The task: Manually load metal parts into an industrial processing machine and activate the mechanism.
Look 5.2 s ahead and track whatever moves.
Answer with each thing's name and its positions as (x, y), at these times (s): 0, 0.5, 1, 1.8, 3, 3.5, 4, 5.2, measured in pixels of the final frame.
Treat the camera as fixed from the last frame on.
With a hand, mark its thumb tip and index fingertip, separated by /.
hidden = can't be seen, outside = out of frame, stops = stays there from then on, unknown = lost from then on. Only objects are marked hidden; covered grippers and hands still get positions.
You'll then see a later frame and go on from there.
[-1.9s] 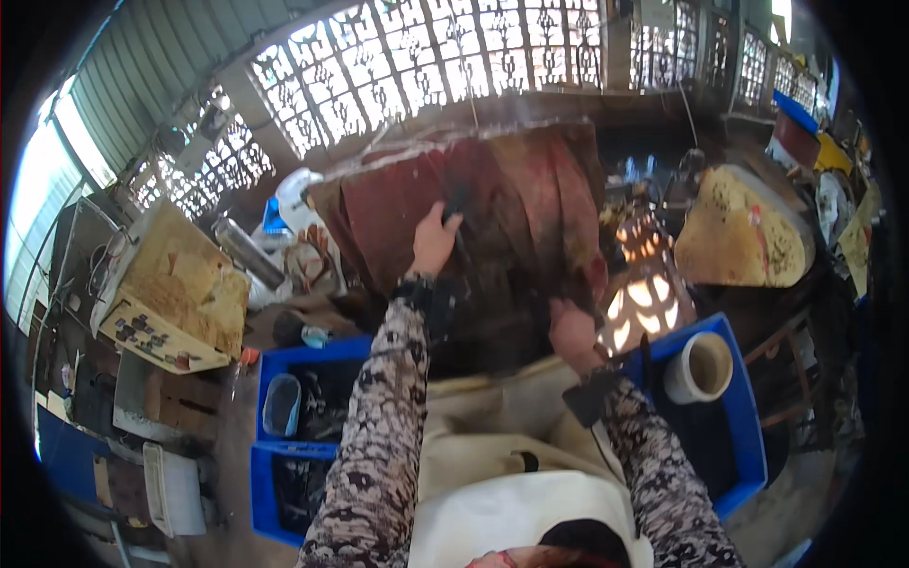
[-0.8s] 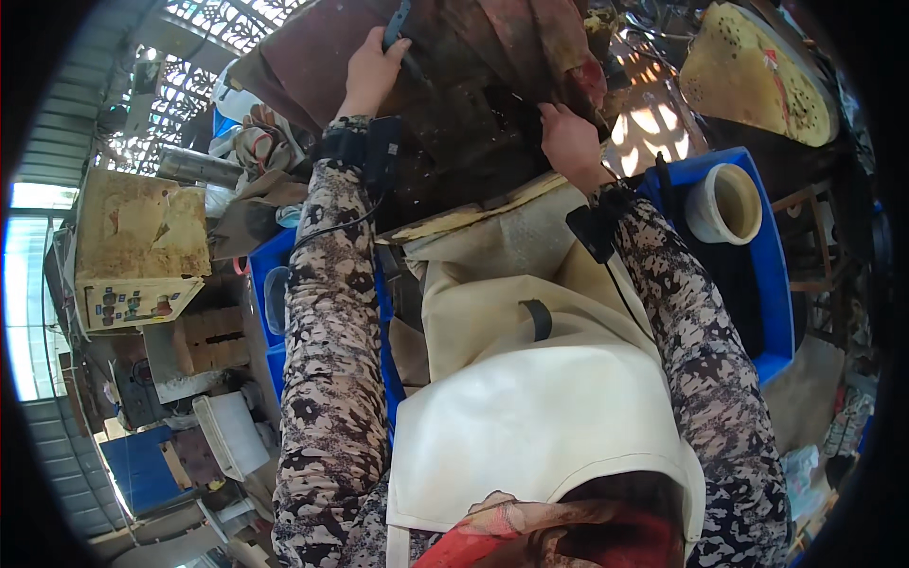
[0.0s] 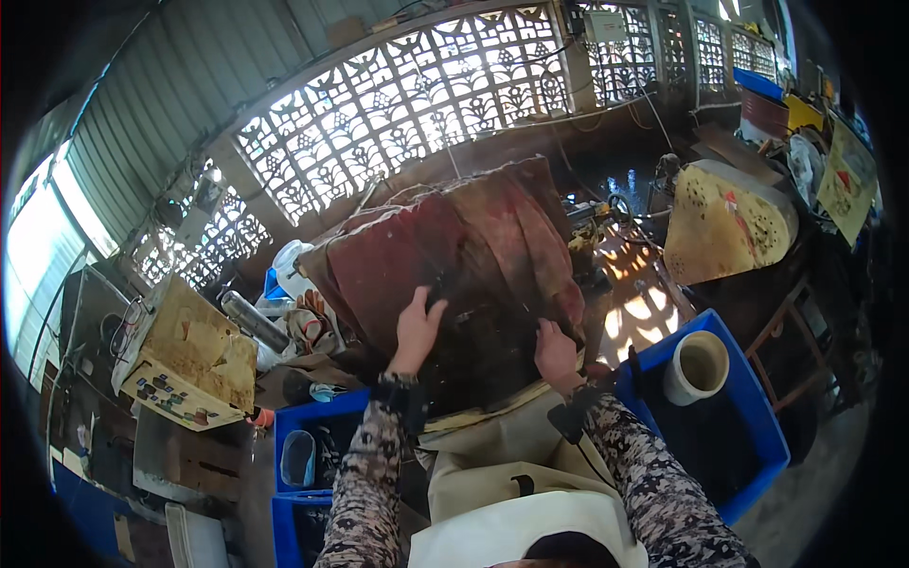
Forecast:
metal machine lever with clamp fixture: (443, 315) (489, 415) (496, 427) stops
flat dark metal blade: (433, 288) (504, 449) (437, 421) hidden hidden (449, 356) (471, 364) (477, 364)
flat dark metal blade: (533, 315) (532, 316) (528, 319) (528, 320) (507, 335) (522, 326) stops
left hand: (443, 304)/(431, 294) (493, 449)/(499, 432) (445, 437)/(450, 416) (438, 386)/(440, 382) (487, 380)/(490, 366) (441, 368)/(446, 357) (450, 376)/(465, 363) (452, 373)/(468, 362)
right hand: (538, 334)/(540, 322) (538, 333)/(540, 323) (538, 335)/(538, 324) (536, 337)/(538, 327) (496, 351)/(495, 348) (532, 337)/(533, 325) stops

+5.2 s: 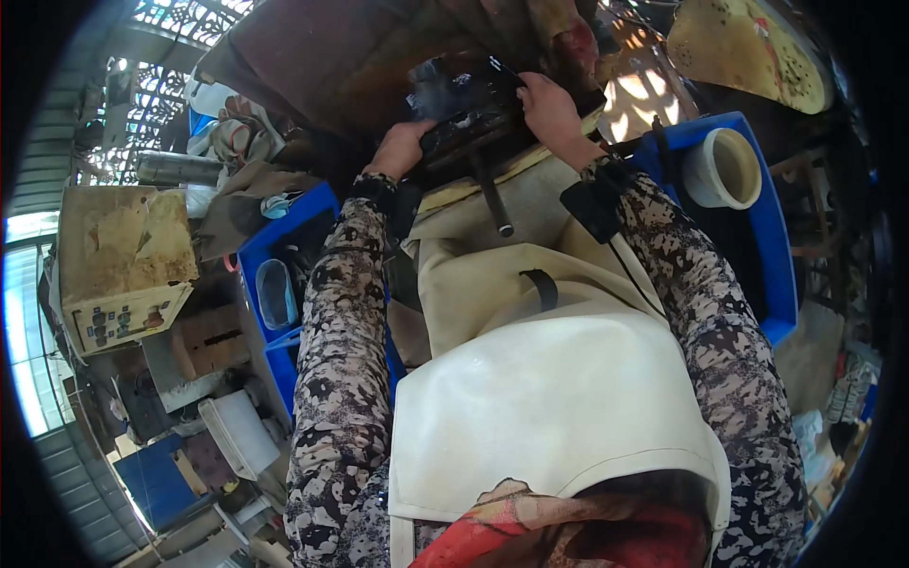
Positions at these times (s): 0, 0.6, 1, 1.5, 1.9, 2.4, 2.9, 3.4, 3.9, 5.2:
metal machine lever with clamp fixture: (494, 206) (494, 206) (494, 206) (483, 193) (451, 154) (402, 80) (395, 69) (378, 40) (370, 42) (387, 31)
flat dark metal blade: (507, 74) (507, 73) (507, 73) (511, 72) (497, 68) (501, 91) (503, 108) (506, 105) (517, 107) (492, 142)
left hand: (421, 140)/(440, 124) (417, 147)/(437, 128) (409, 160)/(425, 132) (484, 230)/(504, 209) (462, 157)/(458, 137) (418, 80)/(411, 71) (407, 68)/(399, 59) (387, 35)/(374, 31) (381, 34)/(366, 33) (484, 147)/(490, 149)

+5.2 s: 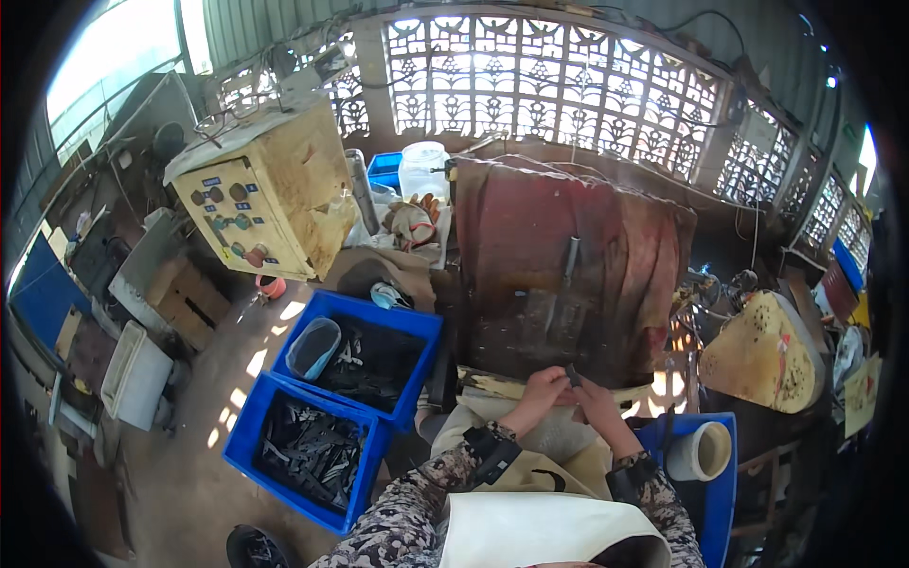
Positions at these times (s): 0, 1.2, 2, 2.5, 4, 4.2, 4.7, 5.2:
flat dark metal blade: (574, 378) (670, 410) hidden hidden hidden hidden hidden hidden
flat dark metal blade: hidden hidden hidden hidden (429, 327) (494, 329) (503, 336) hidden
left hand: (568, 378)/(571, 381) (511, 392)/(515, 390) (351, 386)/(354, 381) (333, 437)/(329, 441) (429, 354)/(418, 322) (494, 346)/(513, 327) (504, 353)/(513, 348) (511, 356)/(517, 353)
right hand: (578, 392)/(575, 380) (670, 417)/(672, 422) (620, 349)/(622, 340) (596, 354)/(602, 350) (574, 369)/(579, 374) (572, 370)/(578, 374) (578, 262)/(591, 251) (559, 240)/(573, 242)

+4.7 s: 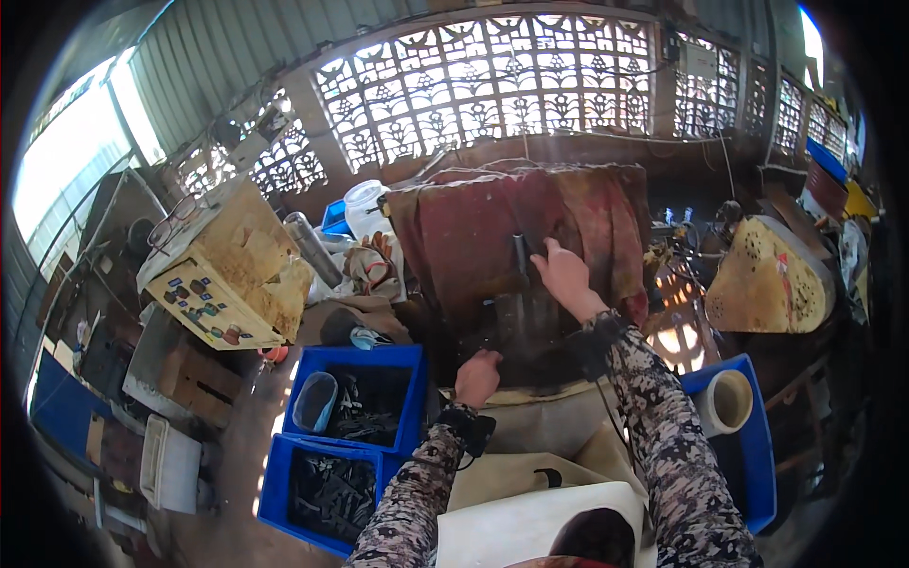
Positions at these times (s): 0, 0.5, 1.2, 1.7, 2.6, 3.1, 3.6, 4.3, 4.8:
left hand: (491, 366)/(499, 359) (499, 367)/(505, 362) (504, 372)/(510, 367) (509, 369)/(512, 369) (502, 373)/(508, 369) stops
right hand: (536, 258)/(548, 243) (512, 241)/(529, 239) (517, 239)/(530, 240) (520, 238)/(533, 238) (513, 240)/(526, 241) stops

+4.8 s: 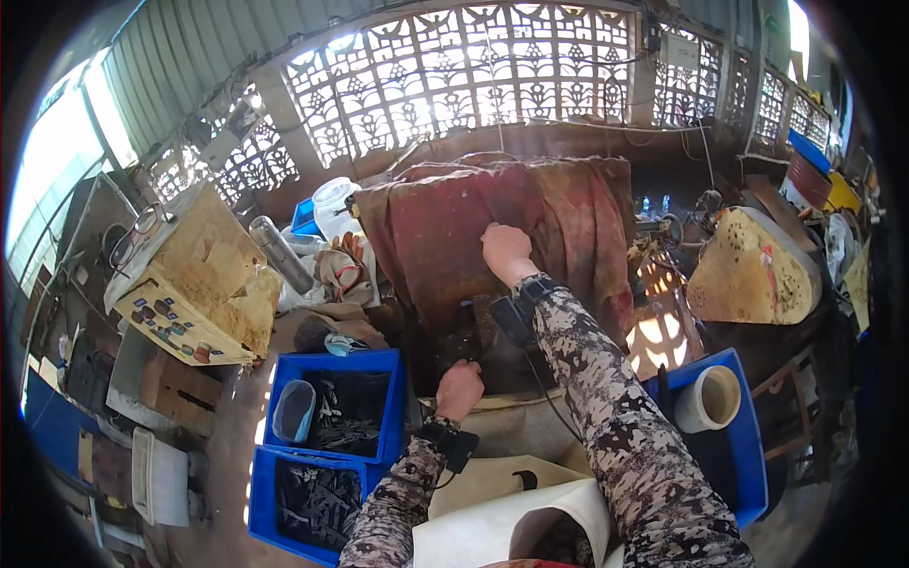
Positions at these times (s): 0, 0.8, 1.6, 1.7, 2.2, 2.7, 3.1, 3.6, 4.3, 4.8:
metal machine lever with clamp fixture: (496, 248) (493, 249) (506, 272) (514, 296) (536, 404) (534, 414) stops
flat dark metal blade: hidden hidden hidden hidden hidden hidden (530, 353) (559, 345) (553, 386) (548, 401)
flat dark metal blade: hidden hidden (462, 347) (463, 350) (475, 342) (488, 333) (499, 326) (511, 338) (489, 330) (500, 347)
left hand: (473, 374)/(478, 372) (472, 373)/(476, 372) (462, 362)/(467, 355) (457, 360)/(463, 351) (466, 354)/(473, 343) (469, 358)/(470, 359) (481, 353)/(479, 355) (507, 369)/(506, 333) (463, 343)/(476, 324) (475, 352)/(492, 342)
right hand: (483, 237)/(495, 237) (481, 237)/(492, 237) (491, 268)/(505, 264) (499, 301)/(514, 296) (522, 429)/(529, 421) (523, 444)/(528, 431) (535, 358)/(538, 360) (556, 342)/(549, 336) (547, 392)/(542, 389) (542, 410)/(542, 410)

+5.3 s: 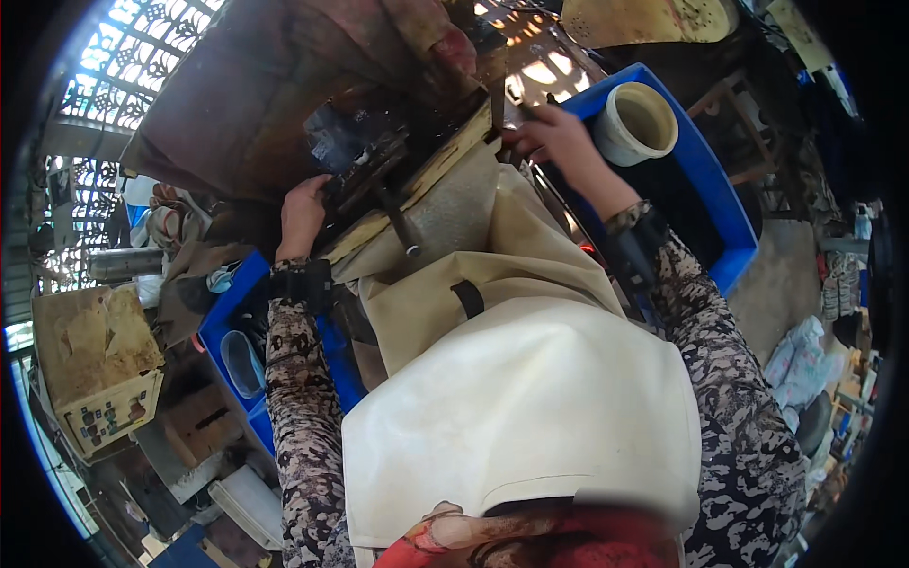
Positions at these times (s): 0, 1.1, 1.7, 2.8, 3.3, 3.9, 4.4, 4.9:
metal machine lever with clamp fixture: (399, 226) (395, 229) (254, 155) (267, 93) stops
flat dark metal blade: (528, 114) (555, 109) hidden hidden hidden hidden hidden hidden
bundle of dark metal blades: hidden (553, 124) (535, 130) (501, 100) (486, 150) (494, 150) (487, 153) (520, 135)
left hand: (320, 193)/(329, 176) (397, 245)/(407, 223) (256, 98)/(253, 92) (464, 113)/(471, 118) (469, 138)/(481, 141) (489, 136)/(489, 132) (483, 144)/(484, 140) (517, 150)/(514, 147)
right hand: (524, 128)/(518, 121) (553, 111)/(563, 116) (537, 110)/(540, 121) (520, 101)/(525, 104) (507, 173)/(500, 137) (532, 116)/(512, 119) (507, 182)/(501, 172) (535, 166)/(529, 174)

